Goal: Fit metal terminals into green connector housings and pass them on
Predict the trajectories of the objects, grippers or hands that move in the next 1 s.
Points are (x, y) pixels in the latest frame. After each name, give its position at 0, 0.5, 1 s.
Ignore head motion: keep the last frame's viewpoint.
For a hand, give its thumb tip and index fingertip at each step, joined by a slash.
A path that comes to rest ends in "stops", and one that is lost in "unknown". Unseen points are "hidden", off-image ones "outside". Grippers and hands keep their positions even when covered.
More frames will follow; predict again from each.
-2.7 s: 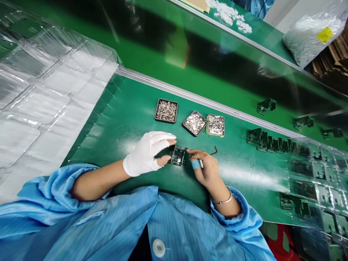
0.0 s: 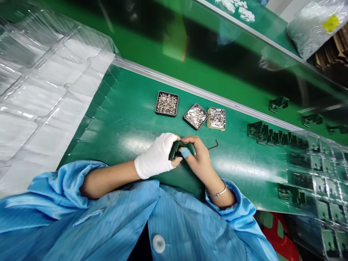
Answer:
left hand: (179, 155)/(180, 142) (172, 148)/(174, 147) (172, 137)/(173, 134)
right hand: (185, 150)/(182, 144) (182, 157)/(174, 146) (202, 120)/(197, 118)

